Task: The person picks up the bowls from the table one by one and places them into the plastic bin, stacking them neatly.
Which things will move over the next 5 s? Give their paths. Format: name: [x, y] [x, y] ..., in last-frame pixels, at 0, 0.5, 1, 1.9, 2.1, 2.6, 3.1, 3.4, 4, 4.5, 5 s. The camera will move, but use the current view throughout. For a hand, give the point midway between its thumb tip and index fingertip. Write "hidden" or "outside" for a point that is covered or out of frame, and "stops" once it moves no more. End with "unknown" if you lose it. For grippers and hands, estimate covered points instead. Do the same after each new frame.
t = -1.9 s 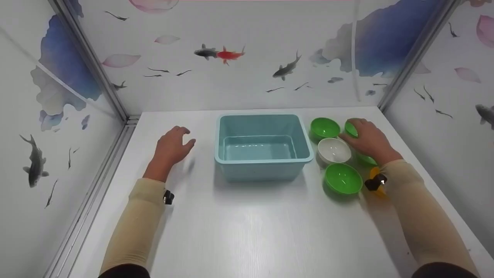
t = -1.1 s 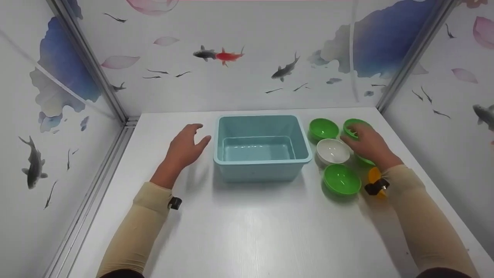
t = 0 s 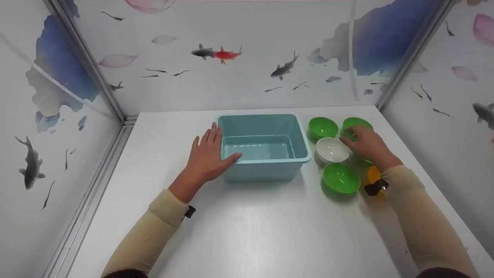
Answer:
orange plastic bowl: [383, 181] [383, 181] [383, 181] [383, 181] [383, 181] [383, 181] [383, 181] [384, 181] [385, 181] [387, 178] [387, 169]
right hand: [346, 136] [345, 137] [345, 137] [365, 150] [378, 157] [390, 175] [388, 178] [386, 179] [385, 179] [386, 177] [384, 168]

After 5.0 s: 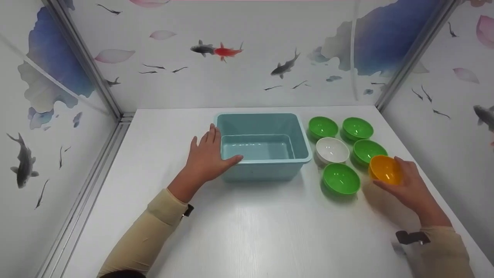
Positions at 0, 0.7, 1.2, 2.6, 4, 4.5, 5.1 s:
orange plastic bowl: [387, 171] [371, 153] [355, 144] [313, 129] [275, 124] [265, 124] [252, 124]
right hand: [384, 169] [370, 152] [353, 144] [312, 130] [277, 128] [267, 127] [255, 128]

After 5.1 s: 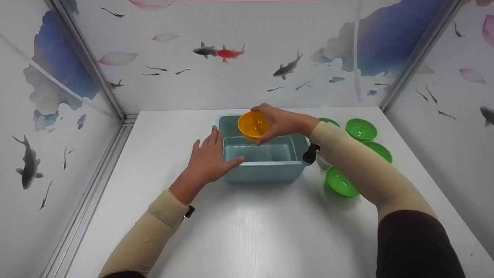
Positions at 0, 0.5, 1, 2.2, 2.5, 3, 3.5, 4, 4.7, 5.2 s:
orange plastic bowl: [254, 126] [245, 127] [243, 129] [238, 140] [237, 143] [236, 146] stops
right hand: [256, 129] [248, 131] [244, 134] [241, 144] [240, 148] [241, 151] [241, 152] [243, 153] stops

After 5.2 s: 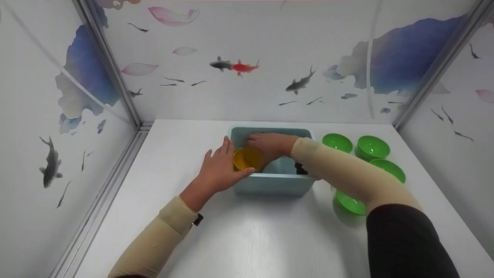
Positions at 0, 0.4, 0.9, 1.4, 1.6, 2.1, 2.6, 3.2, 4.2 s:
right hand: [254, 161] [262, 147] [292, 145] [329, 162] [343, 168] [360, 184] [360, 193] [361, 198] [361, 199]

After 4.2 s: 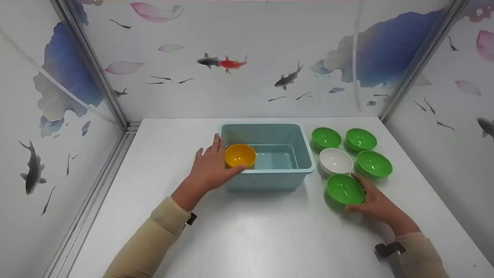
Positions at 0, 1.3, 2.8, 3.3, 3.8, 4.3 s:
green plastic bowl: [345, 191] [344, 190] [344, 171] [342, 163] [336, 156] [325, 148]
right hand: [351, 190] [345, 191] [346, 172] [344, 165] [339, 157] [327, 151]

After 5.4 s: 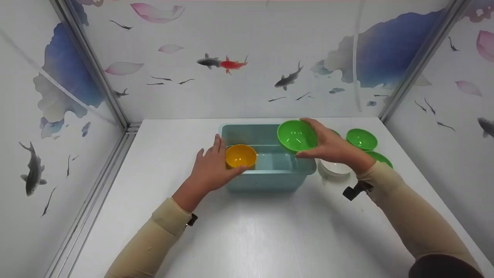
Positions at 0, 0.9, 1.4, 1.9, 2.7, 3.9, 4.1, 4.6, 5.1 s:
green plastic bowl: [297, 137] [279, 133] [269, 129] [257, 128] [247, 127] [244, 137] [243, 139] [242, 144] [240, 147]
right hand: [301, 138] [284, 136] [273, 132] [262, 131] [252, 130] [248, 140] [248, 143] [245, 147] [245, 149]

